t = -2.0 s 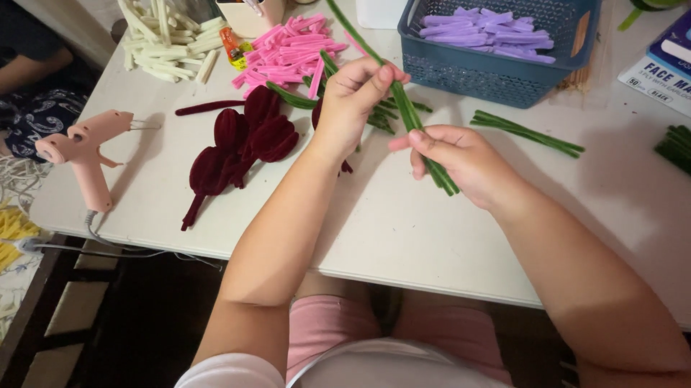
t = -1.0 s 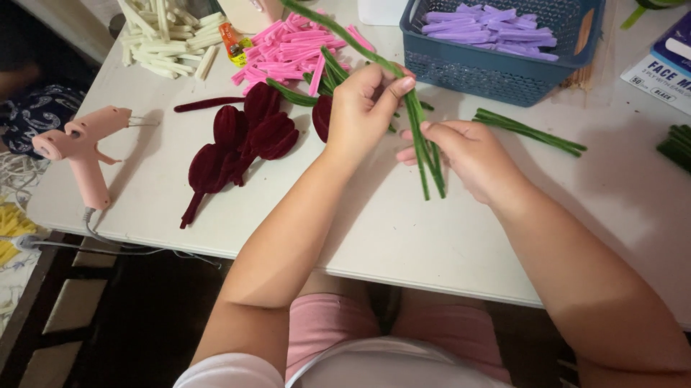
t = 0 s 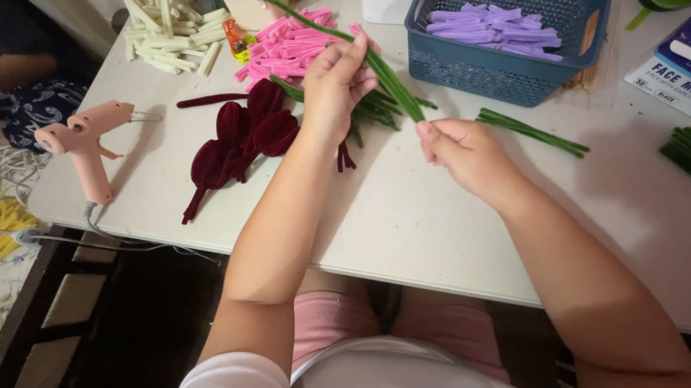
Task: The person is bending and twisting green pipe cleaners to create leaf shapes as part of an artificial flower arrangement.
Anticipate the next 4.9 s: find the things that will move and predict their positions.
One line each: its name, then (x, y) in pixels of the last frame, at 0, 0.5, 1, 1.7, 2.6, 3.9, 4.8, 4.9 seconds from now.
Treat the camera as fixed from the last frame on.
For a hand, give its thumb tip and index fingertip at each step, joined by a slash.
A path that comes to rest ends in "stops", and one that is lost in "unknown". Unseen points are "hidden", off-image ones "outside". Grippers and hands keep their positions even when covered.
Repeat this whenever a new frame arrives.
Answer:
green pipe cleaner leaf bundle: (391, 82) (415, 70) (430, 60) (466, 132) (408, 87) (447, 145) stops
left hand: (364, 42)/(362, 56) (366, 40)/(362, 28) (376, 49)/(383, 34) (411, 144)/(411, 142) (374, 49)/(375, 54) (422, 88)/(444, 80) (429, 91)/(433, 88) (426, 91)/(425, 94)
right hand: (423, 125)/(431, 161) (451, 106)/(466, 143) (450, 109)/(458, 148) (526, 126)/(573, 157) (436, 129)/(449, 164) (433, 118)/(433, 141) (434, 118)/(425, 140) (431, 119)/(419, 133)

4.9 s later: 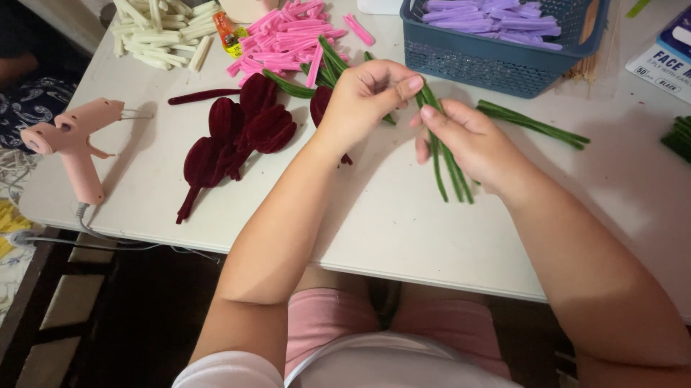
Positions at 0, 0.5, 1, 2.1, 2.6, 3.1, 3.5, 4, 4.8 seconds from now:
green pipe cleaner leaf bundle: (441, 138) (430, 139) (432, 137) (421, 134) (413, 111) (413, 118) (411, 144) (412, 138) (414, 149)
left hand: (419, 84)/(418, 87) (417, 88)/(413, 100) (416, 89)/(407, 96) (410, 80)/(404, 89) (388, 58)/(384, 74) (395, 66)/(364, 92) (415, 90)/(380, 108) stops
right hand: (425, 113)/(413, 127) (438, 103)/(441, 113) (436, 105)/(438, 109) (421, 114)/(407, 119) (415, 119)/(400, 139) (416, 125)/(404, 145) (425, 117)/(409, 130) (404, 150)/(400, 145) (411, 132)/(384, 140)

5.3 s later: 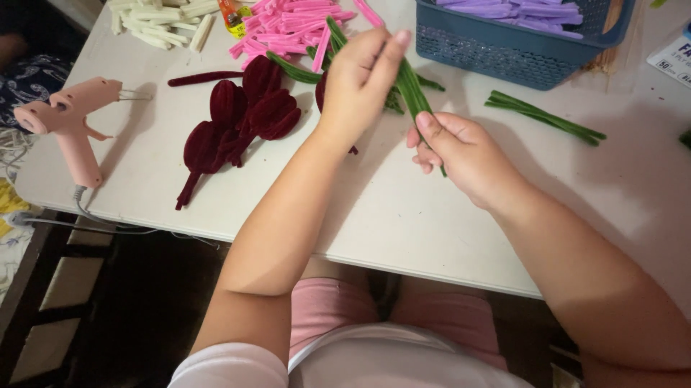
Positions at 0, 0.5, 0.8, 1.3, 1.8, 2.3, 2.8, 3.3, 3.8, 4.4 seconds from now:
green pipe cleaner leaf bundle: (416, 101) (397, 87) (393, 82) (410, 63) (384, 84) (392, 78) (402, 69) (420, 119) (421, 119) (410, 99)
left hand: (403, 39)/(379, 70) (363, 13)/(359, 49) (353, 8)/(344, 48) (461, 103)/(477, 104) (329, 5)/(373, 13) (359, 19)/(373, 17) (370, 20)/(387, 6) (426, 67)/(406, 84) (431, 72)/(414, 87) (396, 36)/(403, 42)
right hand: (422, 116)/(411, 145) (425, 133)/(438, 148) (422, 130)/(429, 161) (422, 127)/(431, 167) (416, 145)/(428, 183) (417, 140)/(425, 184) (425, 129)/(428, 167) (437, 101)/(425, 110) (428, 111)/(416, 109) (410, 125)/(393, 140)

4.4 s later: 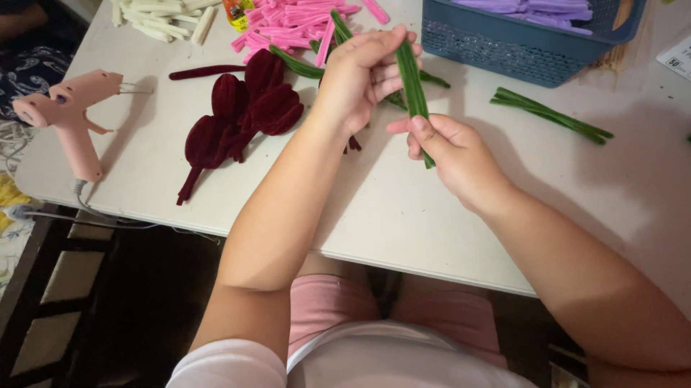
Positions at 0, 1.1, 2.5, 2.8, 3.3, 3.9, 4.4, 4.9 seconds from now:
green pipe cleaner leaf bundle: (415, 95) (407, 75) (416, 59) (411, 68) (410, 77) (413, 64) (404, 59) (400, 57)
left hand: (402, 30)/(408, 36) (369, 20)/(383, 21) (458, 84)/(426, 124) (425, 61)/(411, 96) (380, 29)/(367, 63) (449, 86)/(426, 119) (438, 74)/(428, 101) (435, 75)/(425, 106)
right hand: (415, 121)/(397, 136) (436, 129)/(438, 143) (444, 109)/(455, 128) (443, 113)/(455, 129) (439, 121)/(448, 137) (447, 110)/(452, 126) (435, 108)/(444, 97) (443, 105)/(446, 100)

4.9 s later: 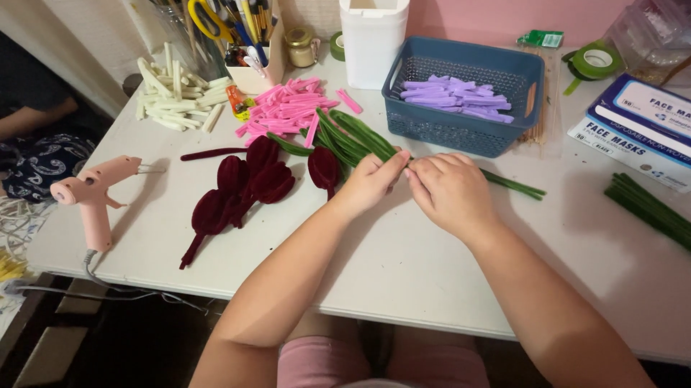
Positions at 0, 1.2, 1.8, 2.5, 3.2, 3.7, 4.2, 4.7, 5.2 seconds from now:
green pipe cleaner leaf bundle: (374, 141) (374, 217) (379, 204) (361, 255) (416, 290) (355, 333) (309, 294) (344, 342) (401, 325)
left hand: (402, 153)/(396, 177) (406, 193)/(410, 193) (409, 170)/(415, 175) (405, 227)/(413, 234) (399, 299)/(404, 297) (402, 323)/(405, 318) (408, 327)/(405, 330) (400, 335)/(403, 330) (395, 333)/(396, 323)
right hand: (411, 175)/(413, 172) (430, 191)/(421, 196) (420, 170)/(421, 153) (419, 232)/(423, 227) (420, 294)/(416, 285) (416, 332)/(418, 323) (420, 311)/(414, 306) (410, 339)/(410, 328) (411, 318)/(411, 315)

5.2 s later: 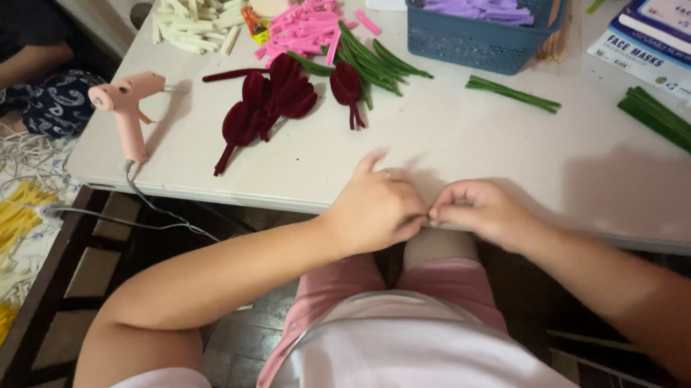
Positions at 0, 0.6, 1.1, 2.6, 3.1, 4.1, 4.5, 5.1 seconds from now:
green pipe cleaner leaf bundle: (423, 219) (424, 207) (392, 151) (390, 188) (360, 202) (378, 191) (386, 179) (340, 25)
left hand: (419, 221)/(420, 214) (420, 214)/(421, 213) (420, 216)/(420, 211) (360, 173)/(369, 159) (425, 229)/(457, 202) (391, 204)/(393, 188) (404, 191)/(406, 180) (347, 27)/(311, 9)
right hand: (431, 215)/(431, 214) (435, 214)/(436, 208) (443, 188)/(449, 187) (420, 231)/(421, 242) (419, 240)/(416, 245) (420, 234)/(425, 239) (412, 220)/(415, 230) (521, 100)/(510, 103)

